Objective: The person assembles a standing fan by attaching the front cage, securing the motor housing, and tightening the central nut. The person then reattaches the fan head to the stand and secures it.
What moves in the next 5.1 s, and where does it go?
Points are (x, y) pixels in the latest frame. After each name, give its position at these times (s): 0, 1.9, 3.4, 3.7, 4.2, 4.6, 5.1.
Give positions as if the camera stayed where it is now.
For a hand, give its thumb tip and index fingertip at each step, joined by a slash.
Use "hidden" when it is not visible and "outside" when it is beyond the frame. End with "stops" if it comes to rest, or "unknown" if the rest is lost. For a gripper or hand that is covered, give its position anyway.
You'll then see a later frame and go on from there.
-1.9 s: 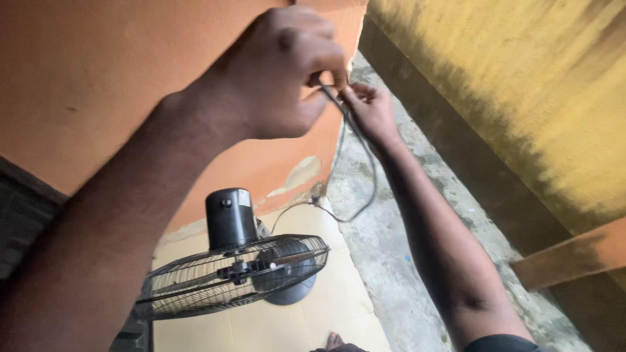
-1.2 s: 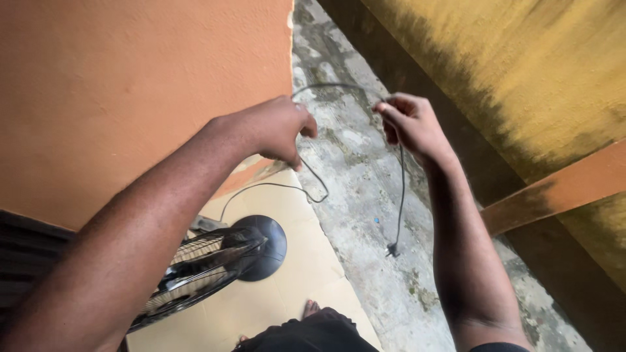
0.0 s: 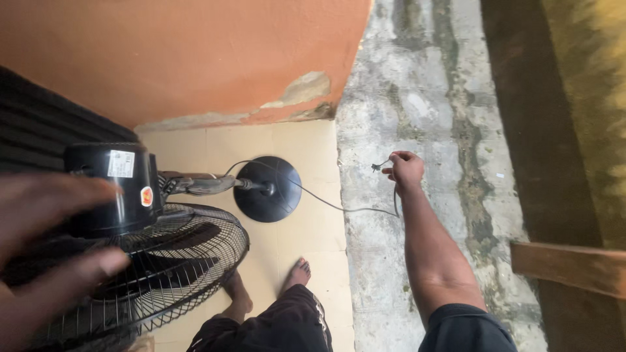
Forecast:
black standing fan: (152, 196) hidden (107, 176) (111, 162) (117, 155) (113, 154) (124, 154)
round wire front fan grille: (156, 293) (156, 293) (202, 221) (192, 210) (182, 200) (174, 198) (172, 196)
grey power cord with plug: (347, 209) (314, 219) stops
right hand: (393, 158)/(391, 156) (330, 157)/(330, 156) (110, 266)/(99, 247) (95, 259)/(95, 240) (78, 248)/(94, 229) (83, 250)/(86, 232) (104, 249)/(112, 234)

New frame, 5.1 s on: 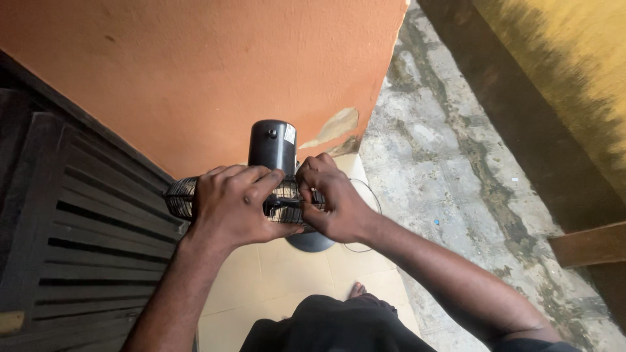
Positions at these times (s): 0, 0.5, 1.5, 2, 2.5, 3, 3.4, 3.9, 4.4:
black standing fan: (273, 164) (271, 163) (270, 169) (273, 172) (282, 171) (269, 168) (248, 174) (239, 169) (240, 160)
round wire front fan grille: (280, 212) (299, 210) (305, 211) (318, 211) (323, 212) (292, 211) (247, 214) (233, 213) (211, 206)
left hand: (298, 233)/(277, 177) (315, 228)/(289, 174) (320, 231)/(295, 172) (329, 232)/(304, 175) (324, 233)/(309, 180) (305, 226)/(280, 175) (255, 224)/(229, 172) (223, 227)/(205, 172) (202, 212)/(177, 155)
right hand: (310, 212)/(314, 200) (317, 189)/(340, 198) (366, 179)/(368, 203) (340, 179)/(347, 193) (352, 180)/(356, 200) (376, 189)/(375, 190) (347, 206)/(348, 199) (330, 189)/(328, 202) (309, 192)/(314, 202)

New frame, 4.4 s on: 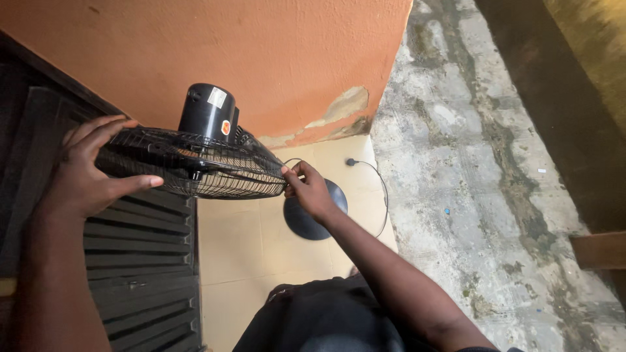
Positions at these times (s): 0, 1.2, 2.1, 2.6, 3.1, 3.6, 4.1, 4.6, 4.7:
black standing fan: (205, 135) (210, 131) (211, 133) (228, 132) (249, 133) (300, 137) (320, 151) (342, 145) (344, 138)
round wire front fan grille: (196, 181) (198, 180) (198, 181) (216, 183) (260, 192) (312, 195) (339, 197) (385, 181) (396, 166)
left hand: (160, 187)/(134, 128) (153, 168)/(124, 116) (154, 172)/(127, 117) (184, 174)/(149, 117) (252, 174)/(200, 124) (324, 200)/(305, 142) (285, 229)/(276, 162) (349, 228)/(326, 160) (368, 224)/(337, 155)
right hand: (286, 170)/(292, 181) (293, 176)/(290, 197) (303, 183)/(291, 201) (326, 204)/(316, 225) (359, 196)/(357, 195) (331, 171)/(343, 147) (408, 161)/(413, 141) (445, 151)/(459, 144) (382, 186)/(404, 174)

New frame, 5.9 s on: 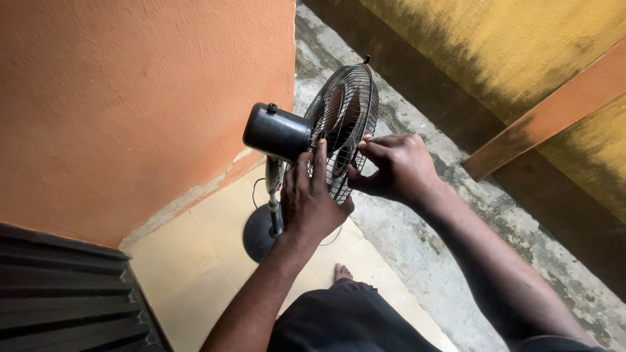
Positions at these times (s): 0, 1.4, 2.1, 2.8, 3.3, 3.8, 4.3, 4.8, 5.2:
black standing fan: (301, 139) (305, 133) (305, 141) (302, 142) (305, 127) (291, 126) (290, 127) (287, 129) (288, 133)
round wire front fan grille: (362, 127) (359, 134) (355, 146) (352, 146) (355, 128) (342, 138) stops
left hand: (349, 201)/(319, 139) (343, 193)/(315, 135) (321, 237)/(280, 185) (335, 221)/(288, 179) (343, 186)/(314, 116) (337, 164)/(307, 101) (337, 162)/(307, 104) stops
right hand: (355, 166)/(359, 148) (365, 153)/(365, 148) (356, 157)/(357, 153) (352, 154)/(356, 150) (375, 177)/(376, 173) (314, 219)/(305, 220) (315, 212)/(302, 212) (316, 212)/(304, 216) (318, 213)/(306, 218)

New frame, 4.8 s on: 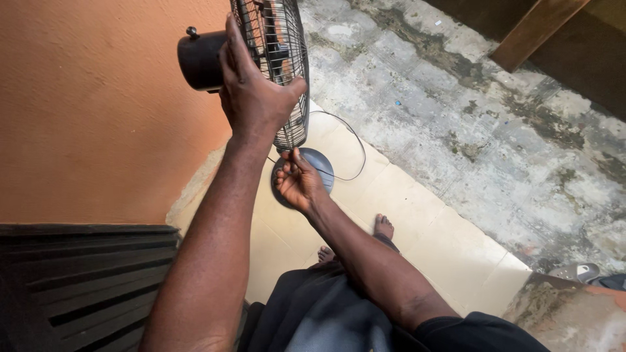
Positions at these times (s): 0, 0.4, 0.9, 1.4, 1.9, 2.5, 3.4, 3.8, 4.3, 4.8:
black standing fan: (220, 61) (220, 62) (220, 65) (217, 61) (223, 57) (227, 55) (228, 88) (210, 102) (197, 115) (243, 110)
round wire front fan grille: (293, 64) (296, 62) (293, 64) (284, 60) (287, 56) (286, 55) (280, 43) (269, 48) (267, 50) (298, 75)
left hand: (291, 82)/(226, 17) (291, 82)/(225, 20) (286, 75)/(222, 20) (286, 72)/(219, 23) (289, 78)/(226, 24) (293, 82)/(228, 30) (311, 99)/(239, 58) (316, 94)/(272, 59) (308, 77)/(282, 60) (344, 88)/(335, 60)
right hand: (298, 149)/(286, 156) (301, 150)/(289, 158) (293, 153)/(284, 163) (292, 149)/(290, 163) (290, 151)/(281, 164) (317, 129)/(315, 128) (305, 67)/(279, 86) (290, 68)/(269, 93) (285, 83)/(266, 103) (313, 84)/(291, 104)

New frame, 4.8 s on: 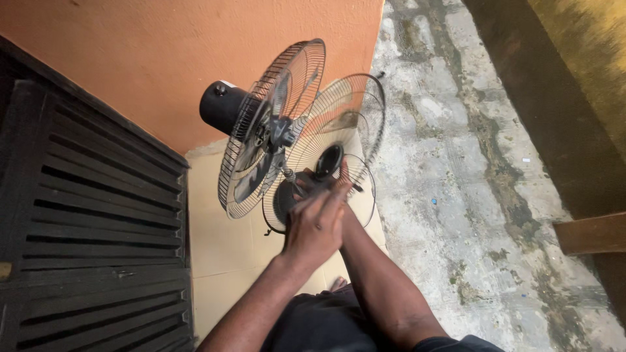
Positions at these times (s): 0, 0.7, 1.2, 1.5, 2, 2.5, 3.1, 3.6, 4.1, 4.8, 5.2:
round wire front fan grille: (328, 158) (374, 211) (361, 236) (320, 269) (280, 318) outside (281, 351) (280, 349) (274, 346) stops
left hand: (342, 209)/(349, 183) (343, 250)/(323, 223) (309, 284)/(301, 273) (289, 322)/(277, 313) outside outside outside outside outside (283, 344)/(285, 336) (312, 316)/(312, 308)
right hand: (345, 166)/(319, 167) (403, 208)/(362, 194) (386, 225)/(353, 229) (385, 237)/(369, 246) (321, 278)/(315, 275) (296, 306)/(289, 306) (284, 309)/(281, 308) (276, 323)/(276, 317) (280, 320)/(276, 311) (283, 281)/(278, 288) (329, 229)/(320, 234)

